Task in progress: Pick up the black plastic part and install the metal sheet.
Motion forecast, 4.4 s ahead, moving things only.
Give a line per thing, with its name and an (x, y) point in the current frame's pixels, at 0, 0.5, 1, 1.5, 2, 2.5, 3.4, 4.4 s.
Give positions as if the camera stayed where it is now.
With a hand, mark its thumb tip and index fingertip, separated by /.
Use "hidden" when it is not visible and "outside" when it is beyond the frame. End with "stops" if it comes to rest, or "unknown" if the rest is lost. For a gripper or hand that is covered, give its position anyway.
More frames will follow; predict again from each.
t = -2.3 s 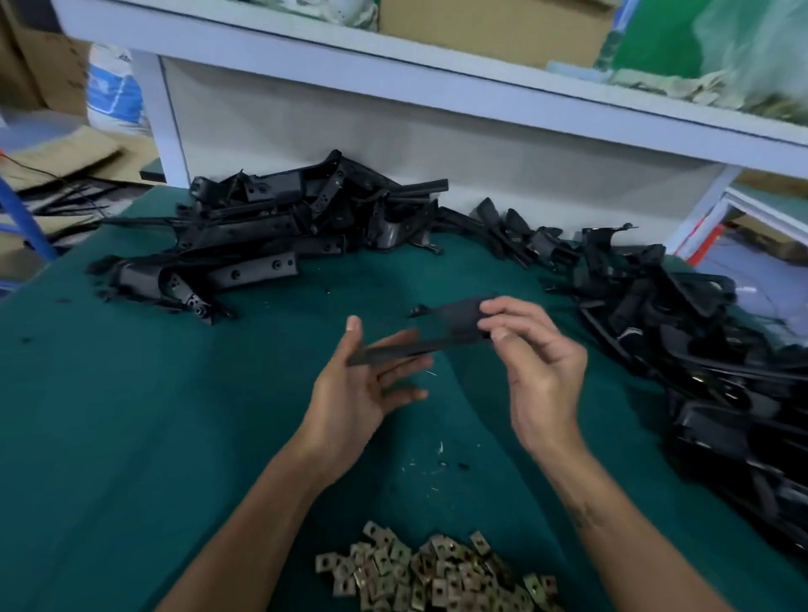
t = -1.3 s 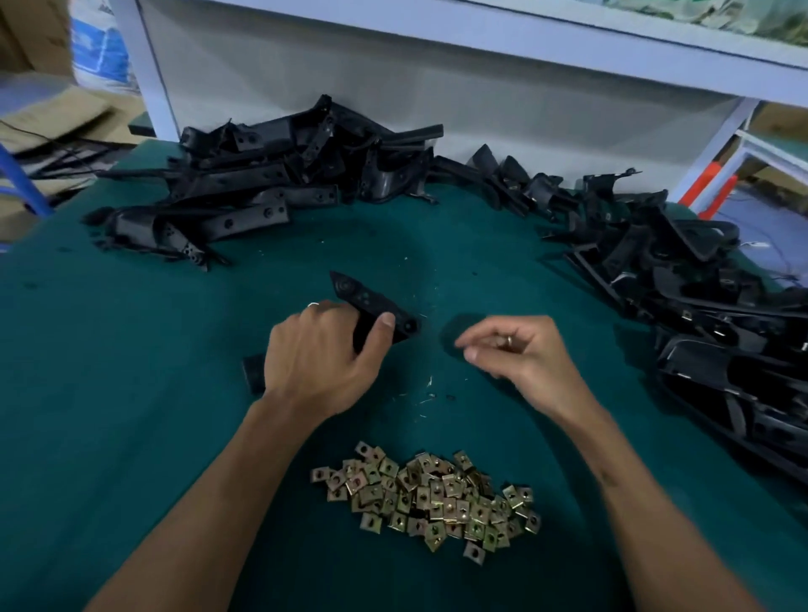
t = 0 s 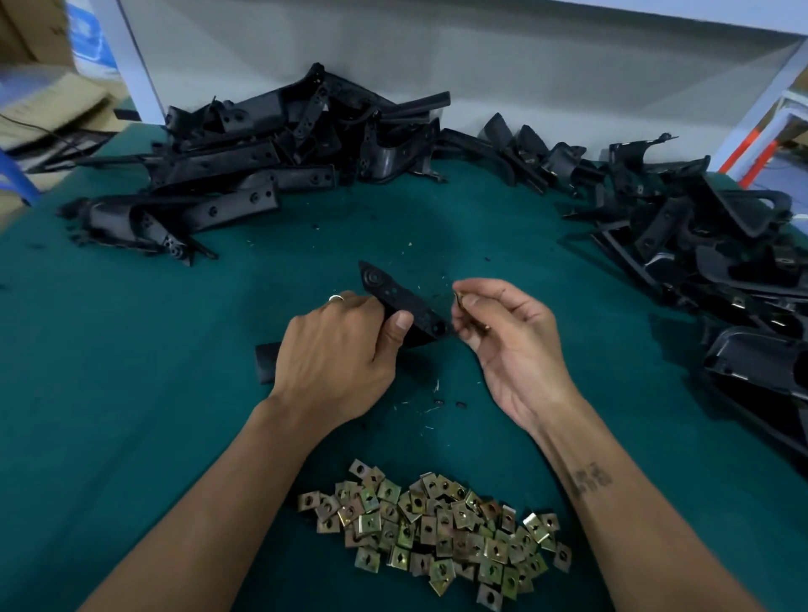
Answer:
black plastic bracket: (391, 312) (396, 316) (396, 320) (395, 318) (392, 317) (393, 320) (406, 332) (402, 325)
brass metal clip: (458, 298) (457, 305) (444, 306) (437, 309) (435, 315) (437, 320) (440, 332) (437, 328)
left hand: (406, 304)/(368, 340) (416, 312)/(383, 332) (417, 315)/(381, 329) (417, 316)/(379, 332) (414, 316)/(380, 327) (416, 314)/(388, 325) (426, 325)/(377, 347) (421, 319)/(381, 346)
right hand: (460, 304)/(454, 291) (457, 308)/(452, 300) (447, 310)/(450, 294) (434, 317)/(448, 312) (437, 317)/(446, 313) (466, 306)/(451, 324) (545, 451)/(536, 438) (532, 353)/(519, 334)

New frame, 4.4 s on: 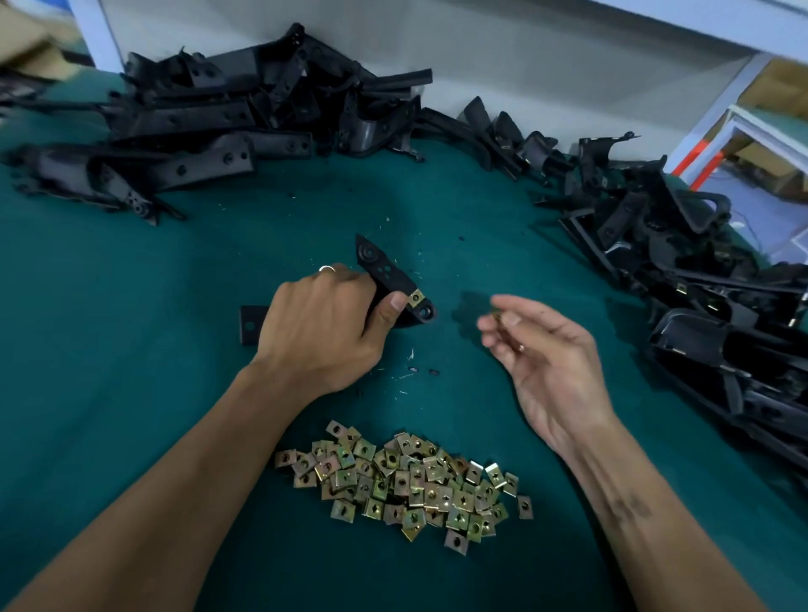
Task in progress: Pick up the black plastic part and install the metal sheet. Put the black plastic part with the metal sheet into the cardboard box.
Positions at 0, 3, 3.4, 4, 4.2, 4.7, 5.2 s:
black plastic bracket: (158, 170) (158, 170) (158, 170) (158, 170) (158, 170) (158, 170) (287, 162)

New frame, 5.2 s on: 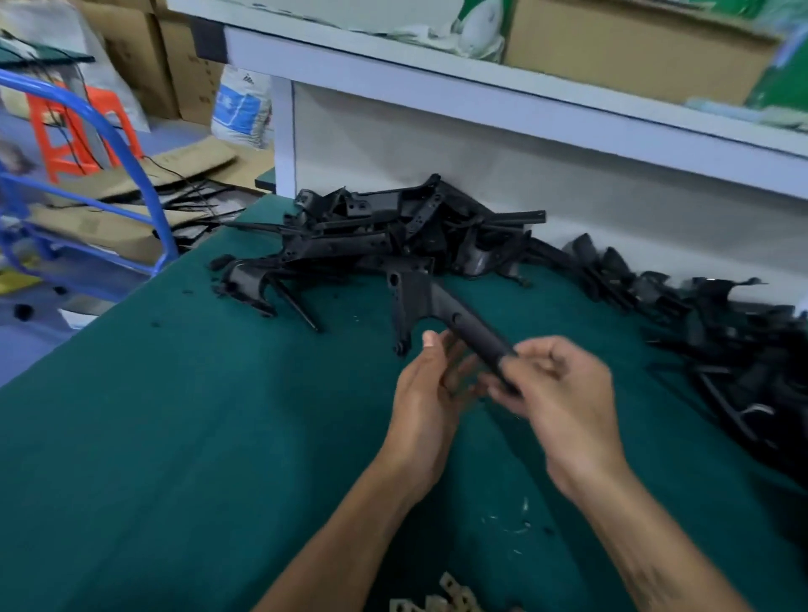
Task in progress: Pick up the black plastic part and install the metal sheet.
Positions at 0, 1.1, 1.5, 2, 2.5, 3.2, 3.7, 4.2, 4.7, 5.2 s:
black plastic bracket: (436, 307) (507, 429) (512, 427) (506, 419) (509, 422) (500, 420) (504, 419) (500, 419) (498, 409) (483, 404)
brass metal clip: hidden outside outside (584, 435) (564, 412) (560, 424) (551, 426) (548, 428) (561, 600) outside
left hand: (440, 329)/(467, 330) (523, 414)/(482, 441) (523, 416)/(481, 445) (519, 411)/(488, 428) (524, 418)/(480, 433) (517, 418)/(476, 429) (518, 418)/(479, 431) (514, 417)/(476, 431) (501, 413)/(468, 428) (499, 397)/(458, 406)
right hand: (502, 363)/(508, 358) outside outside (575, 443)/(578, 432) (554, 421)/(562, 410) (543, 420)/(555, 409) (540, 419)/(548, 412) (532, 421)/(544, 418) (503, 437)/(493, 456) (578, 431)/(563, 430)

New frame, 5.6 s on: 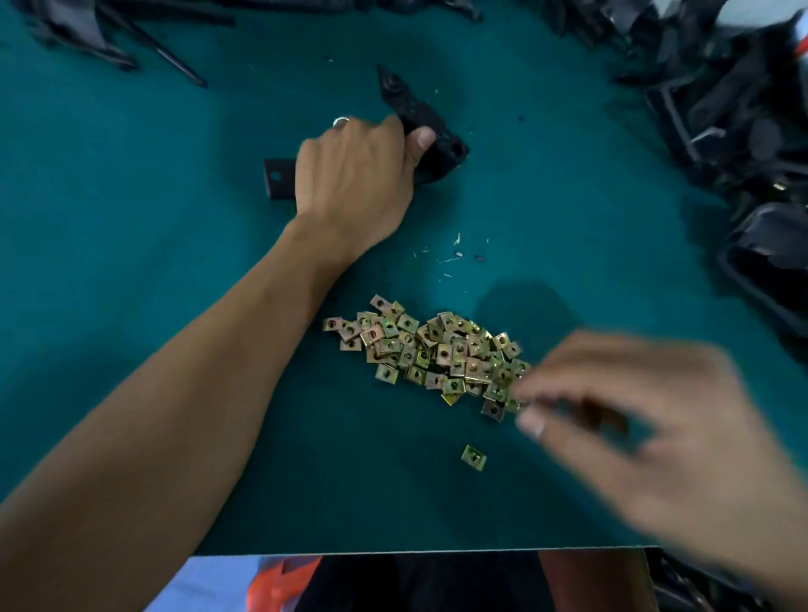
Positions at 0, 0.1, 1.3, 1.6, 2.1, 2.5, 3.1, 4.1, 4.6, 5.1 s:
black plastic bracket: (412, 134) (413, 134) (427, 143) (428, 146) (427, 145) (428, 141) (427, 149) (423, 150) (423, 144) (430, 152)
brass metal clip: (473, 457) (473, 457) (478, 182) (479, 134) (488, 135) (489, 128) (473, 154) (461, 161) (456, 159) (463, 165)
left hand: (428, 122)/(387, 152) (430, 125)/(390, 153) (447, 138)/(401, 163) (452, 143)/(401, 164) (451, 139)/(401, 167) (451, 138)/(402, 165) (451, 143)/(403, 166) (436, 143)/(394, 164) (432, 143)/(394, 165) (444, 148)/(396, 173)
right hand: (521, 396)/(520, 392) (481, 479)/(473, 451) (481, 182)/(483, 163) (476, 146)/(485, 129) (486, 144)/(480, 124) (498, 129)/(492, 130) (477, 150)/(473, 154) (471, 154)/(453, 156) (470, 169)/(442, 150) (558, 377)/(550, 357)

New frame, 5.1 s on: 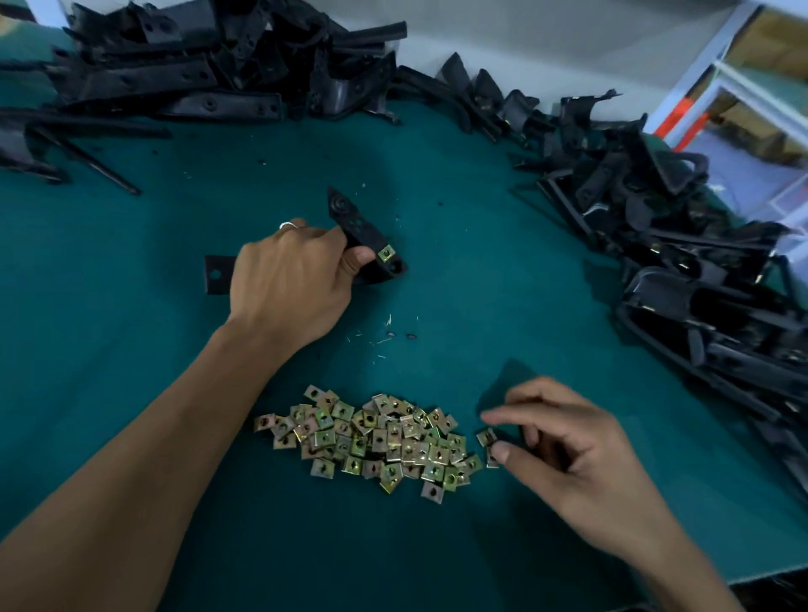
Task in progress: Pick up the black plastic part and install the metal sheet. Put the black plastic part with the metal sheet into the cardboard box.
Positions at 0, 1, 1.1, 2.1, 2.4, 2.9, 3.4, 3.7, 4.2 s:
black plastic bracket: (355, 245) (351, 241) (353, 240) (364, 248) (364, 249) (365, 253) (364, 257) (355, 254) (578, 286)
brass metal clip: (386, 254) (387, 254) (389, 254) (394, 265) (394, 267) (394, 270) (393, 272) (444, 264) (602, 241)
brass metal clip: (486, 437) (416, 212) (427, 210) (385, 214) (385, 220) (380, 230) (368, 239) (363, 240) (530, 209)
left hand: (366, 242)/(327, 263) (357, 236)/(329, 265) (359, 236)/(329, 266) (369, 245)/(340, 270) (370, 246)/(341, 273) (367, 252)/(338, 273) (362, 249)/(337, 274) (344, 261)/(326, 279) (587, 240)/(527, 327)
right hand: (492, 446)/(482, 427) (418, 215)/(412, 207) (424, 214)/(419, 210) (391, 222)/(391, 213) (392, 223)/(392, 213) (385, 223)/(377, 216) (404, 228)/(372, 237) (356, 252)/(358, 248) (551, 352)/(582, 307)

